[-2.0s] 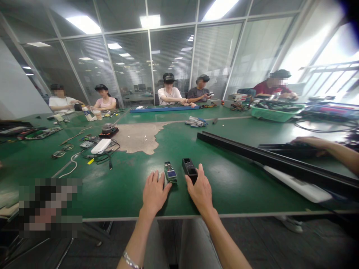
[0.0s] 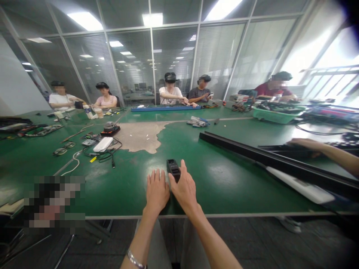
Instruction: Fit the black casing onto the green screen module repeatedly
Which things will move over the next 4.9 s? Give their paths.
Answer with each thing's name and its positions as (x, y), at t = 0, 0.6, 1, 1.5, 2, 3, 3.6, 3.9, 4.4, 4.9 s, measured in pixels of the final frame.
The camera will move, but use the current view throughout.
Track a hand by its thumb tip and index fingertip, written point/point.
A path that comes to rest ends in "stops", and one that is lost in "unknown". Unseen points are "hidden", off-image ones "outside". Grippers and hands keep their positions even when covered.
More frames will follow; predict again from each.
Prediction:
black plastic casing: (173, 170) (194, 170) (194, 170) (194, 168) (175, 167) (173, 172) (184, 162) (191, 170) stops
left hand: (166, 182)/(164, 171) (170, 187)/(165, 170) (174, 183)/(163, 171) (174, 183)/(165, 172) (168, 184)/(162, 170) (163, 185)/(159, 170) (171, 185)/(163, 170) (175, 184)/(166, 172) (174, 183)/(168, 173) (172, 182)/(168, 173)
right hand: (173, 174)/(183, 160) (194, 175)/(206, 163) (193, 177)/(205, 165) (193, 173)/(205, 163) (174, 172)/(185, 158) (172, 178)/(183, 164) (183, 169)/(198, 156) (191, 174)/(204, 164) (189, 176)/(202, 165) (190, 176)/(200, 165)

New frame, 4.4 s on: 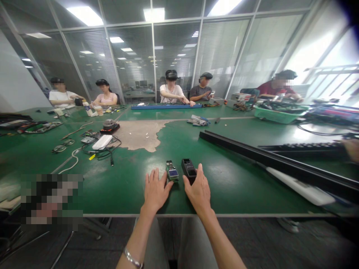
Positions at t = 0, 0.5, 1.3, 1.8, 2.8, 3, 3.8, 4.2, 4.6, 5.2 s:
black plastic casing: (189, 170) (189, 170) (172, 166) (170, 171) (181, 161) (188, 167) (188, 169) (188, 168) (172, 166) (169, 171)
left hand: (172, 182)/(167, 172) (171, 181)/(167, 172) (163, 181)/(163, 171) (162, 181)/(160, 169) (163, 183)/(161, 169) (168, 185)/(162, 170) (171, 181)/(165, 172) (169, 181)/(165, 173) (165, 184)/(162, 170) (160, 182)/(158, 168)
right hand: (187, 176)/(201, 164) (188, 176)/(199, 164) (170, 170)/(183, 157) (169, 177)/(180, 163) (180, 166)/(194, 154) (187, 170)/(200, 159) (186, 174)/(199, 163) (187, 172)/(200, 162) (171, 170)/(185, 158) (168, 176)/(179, 163)

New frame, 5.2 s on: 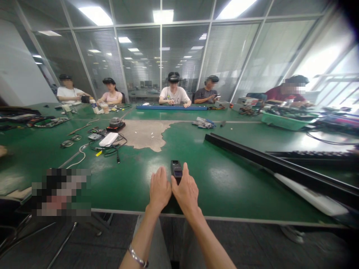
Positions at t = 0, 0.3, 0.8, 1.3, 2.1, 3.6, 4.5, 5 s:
black plastic casing: (177, 171) (177, 171) (177, 171) (194, 166) (196, 170) (177, 170) (178, 172) (192, 163)
left hand: (166, 182)/(165, 168) (165, 180)/(164, 167) (169, 180)/(165, 168) (171, 185)/(167, 169) (172, 186)/(167, 169) (167, 183)/(166, 169) (169, 182)/(166, 169) (177, 187)/(167, 169)
right hand: (175, 176)/(187, 163) (173, 176)/(186, 163) (175, 176)/(187, 163) (192, 170)/(206, 159) (193, 175)/(206, 165) (176, 175)/(186, 162) (175, 178)/(189, 166) (190, 169)/(204, 158)

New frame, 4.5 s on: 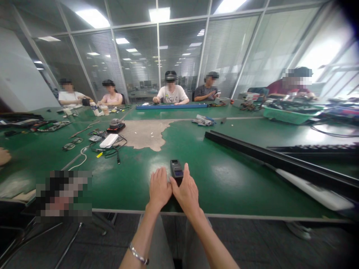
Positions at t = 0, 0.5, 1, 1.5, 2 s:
black plastic casing: (177, 170) (190, 161) (198, 169) stops
left hand: (168, 181)/(165, 168) (177, 186)/(166, 168) (179, 184)/(167, 169) (179, 184)/(171, 171) unknown
right hand: (174, 177)/(187, 164) (188, 167)/(202, 156) (196, 174)/(209, 164) stops

